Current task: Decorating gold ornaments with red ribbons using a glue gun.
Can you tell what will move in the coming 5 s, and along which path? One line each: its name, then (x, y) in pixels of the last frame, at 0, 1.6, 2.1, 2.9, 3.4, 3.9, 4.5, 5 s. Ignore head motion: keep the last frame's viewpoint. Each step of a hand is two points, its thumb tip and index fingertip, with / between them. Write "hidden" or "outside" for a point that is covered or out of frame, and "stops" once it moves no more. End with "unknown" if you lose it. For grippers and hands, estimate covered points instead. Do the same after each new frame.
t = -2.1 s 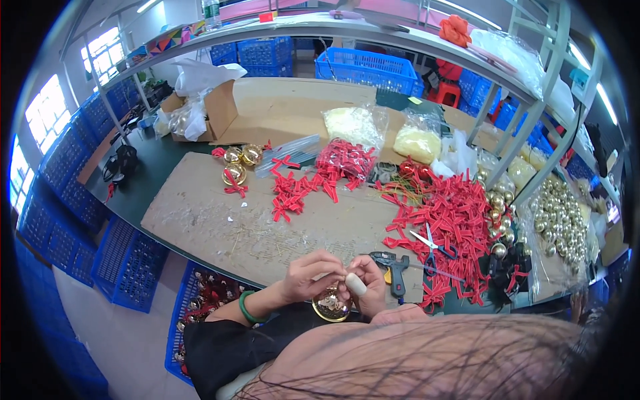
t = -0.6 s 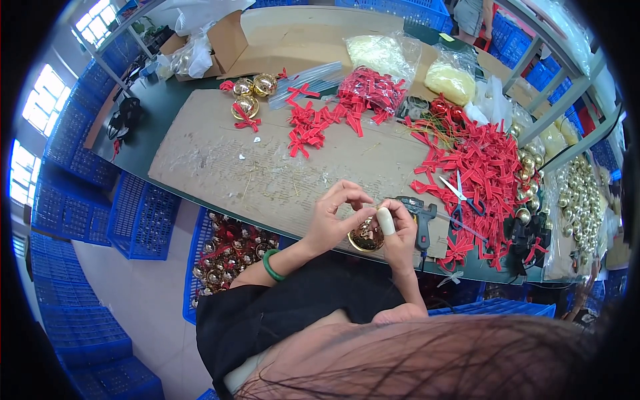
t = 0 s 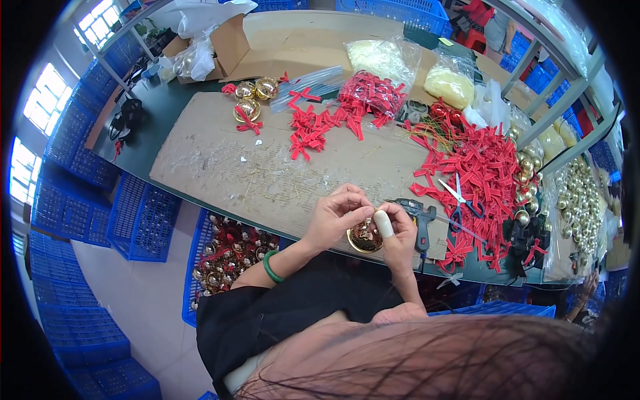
gold ball ornament: (366, 234) (365, 247) (362, 224) (369, 238) (362, 237) (383, 242) (571, 234) (522, 227)
left hand: (369, 213)/(372, 208) (344, 197)/(345, 197) (338, 212)/(335, 214) (376, 204)/(379, 202) (380, 201)/(382, 197) (380, 211)/(387, 207) (385, 231)/(408, 216) (393, 215)/(414, 207)
right hand: (377, 216)/(376, 211) (354, 215)/(354, 207) (344, 233)/(356, 212) (348, 246)/(377, 222) (341, 247)/(365, 228) (362, 254)/(395, 223) (566, 239)/(586, 240) (499, 228)/(554, 211)

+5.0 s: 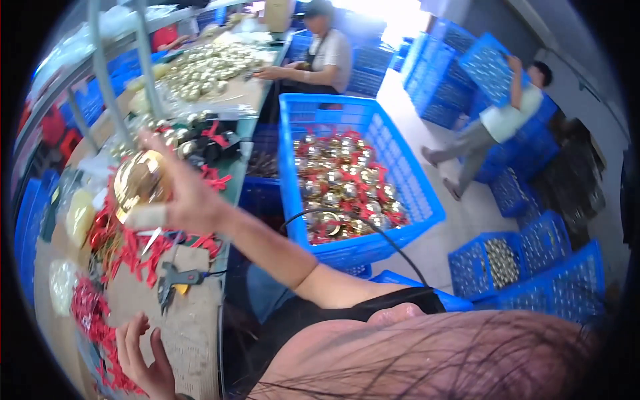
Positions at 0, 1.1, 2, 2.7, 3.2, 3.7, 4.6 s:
gold ball ornament: (143, 186) (140, 312) (169, 307) (181, 300) (178, 302) (178, 304) (173, 289)
left hand: (151, 327)/(136, 311) (162, 334)/(109, 297) (192, 335)/(140, 294) (202, 328)/(152, 286) (201, 331)/(149, 288) (201, 336)/(149, 288) (176, 318)/(149, 289)
right hand: (132, 226)/(143, 136) (171, 346)/(116, 293) (197, 342)/(156, 282) (200, 330)/(172, 268) (197, 331)/(165, 273) (201, 336)/(166, 277) (192, 308)/(169, 263)

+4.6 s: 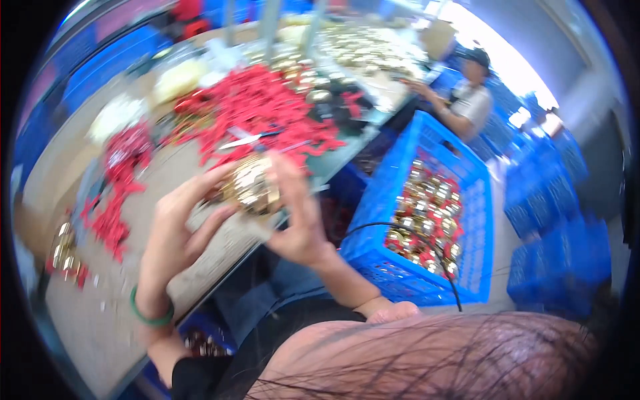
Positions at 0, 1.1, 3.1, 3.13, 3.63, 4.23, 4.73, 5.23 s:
gold ball ornament: (254, 186) (273, 186) (277, 179) (276, 179) (234, 206) (207, 229) stops
gray hot glue gun: hidden (231, 194) (231, 194) (231, 194) (231, 194) (236, 179) (235, 195) (234, 198)
left hand: (232, 212)/(233, 166) (241, 191)/(245, 181) (230, 176)/(240, 152) (234, 180)/(243, 150) (238, 233)/(201, 151) (221, 249)/(179, 180) (227, 243)/(188, 174) (226, 246)/(182, 179)
right hand: (249, 217)/(274, 162) (262, 217)/(290, 155) (265, 208)/(292, 151) (265, 208)/(292, 151) (257, 224)/(273, 160) (249, 196)/(263, 162) (259, 212)/(265, 175) (264, 214)/(263, 182)

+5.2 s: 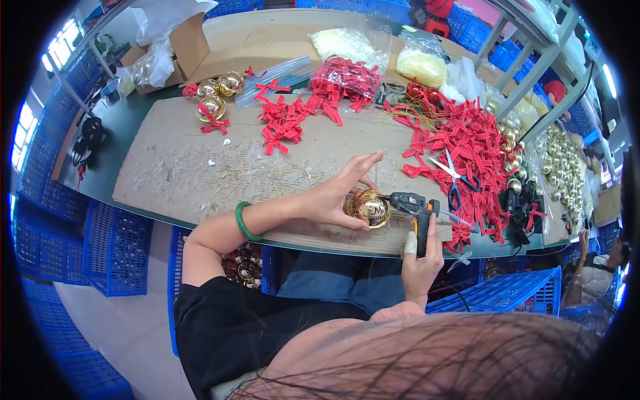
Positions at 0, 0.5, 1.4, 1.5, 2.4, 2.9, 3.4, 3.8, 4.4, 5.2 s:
gray hot glue gun: (418, 211) (416, 211) (417, 213) (417, 213) (436, 205) stops
red ribbon bow: hidden hidden hidden hidden hidden hidden hidden hidden (373, 139) (379, 223)
bunch of red ribbon bows: hidden hidden hidden hidden hidden (340, 86) (348, 90) (340, 120) (336, 113) (336, 113)
left hand: (365, 232)/(382, 152) (366, 231)/(380, 151) (366, 232)/(380, 154) (366, 233)/(381, 155) (366, 232)/(375, 150) (370, 238)/(383, 159) (374, 241)/(388, 166) stops
right hand: (410, 235)/(434, 213) (407, 237)/(432, 215) (410, 239)/(434, 217) (410, 239)/(434, 218) (456, 206)/(469, 193) (367, 121)/(360, 108) (342, 100)/(344, 86) (365, 127)/(358, 104) (374, 134)/(376, 127) (395, 229)/(397, 218)

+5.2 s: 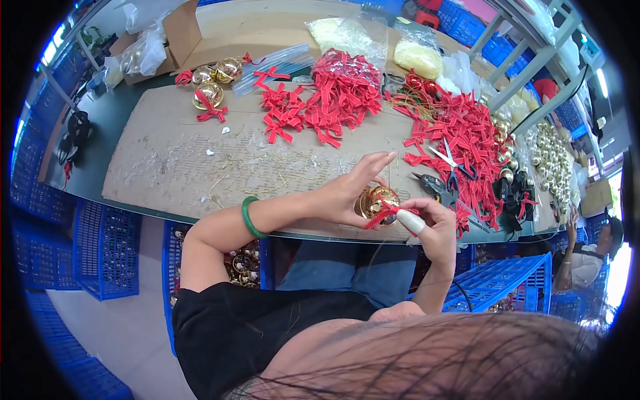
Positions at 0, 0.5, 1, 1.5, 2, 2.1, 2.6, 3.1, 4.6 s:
gold ball ornament: (379, 205) (377, 207) (383, 210) (372, 164) (419, 263) (511, 307) hidden hidden hidden
red ribbon bow: (385, 211) (380, 203) (390, 206) (374, 151) (426, 261) (517, 323) hidden hidden hidden
left hand: (376, 230)/(393, 156) (377, 233)/(395, 158) (375, 236)/(396, 158) (369, 181)/(350, 102) (385, 285)/(416, 229) (381, 271)/(404, 216) (336, 230)/(335, 199) (435, 315)/(450, 307) (226, 71)/(199, 57)
right hand: (402, 216)/(402, 205) (396, 207)/(397, 198) (411, 198)/(415, 176) (364, 310)/(356, 293) (411, 282)/(431, 239) (494, 323)/(506, 272) (349, 287)/(352, 261) (371, 293)/(359, 280) (350, 263)/(342, 256)

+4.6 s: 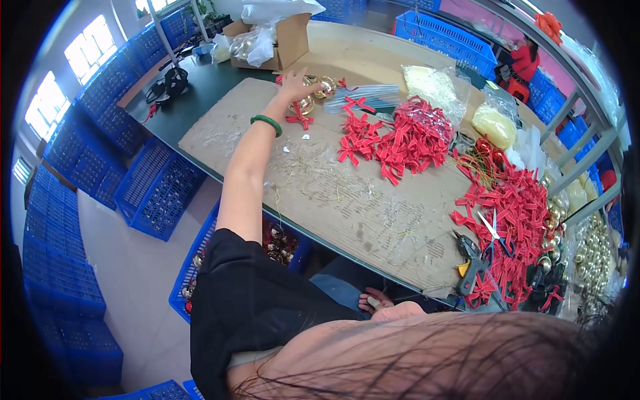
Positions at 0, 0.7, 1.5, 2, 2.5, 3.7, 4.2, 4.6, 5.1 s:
gold ball ornament: (323, 88) (386, 162) (408, 254) (403, 257) (401, 251) (435, 255) (441, 262) stops
red ribbon bow: (341, 83) (406, 184) (440, 279) (436, 301) (561, 326) hidden hidden hidden hidden
left hand: (324, 88)/(304, 67) (377, 167)/(402, 148) (414, 265)/(420, 260) (407, 273)/(410, 270) (410, 262)/(410, 260) (415, 237)/(426, 235) (414, 246)/(421, 247) (412, 259)/(422, 253) (418, 246)/(443, 223)
right hand: (368, 298)/(365, 289) (380, 305)/(387, 288) (455, 278)/(449, 268) (456, 294)/(441, 295) (531, 327)/(548, 332) (416, 265)/(451, 253) (421, 268)/(457, 259) stops

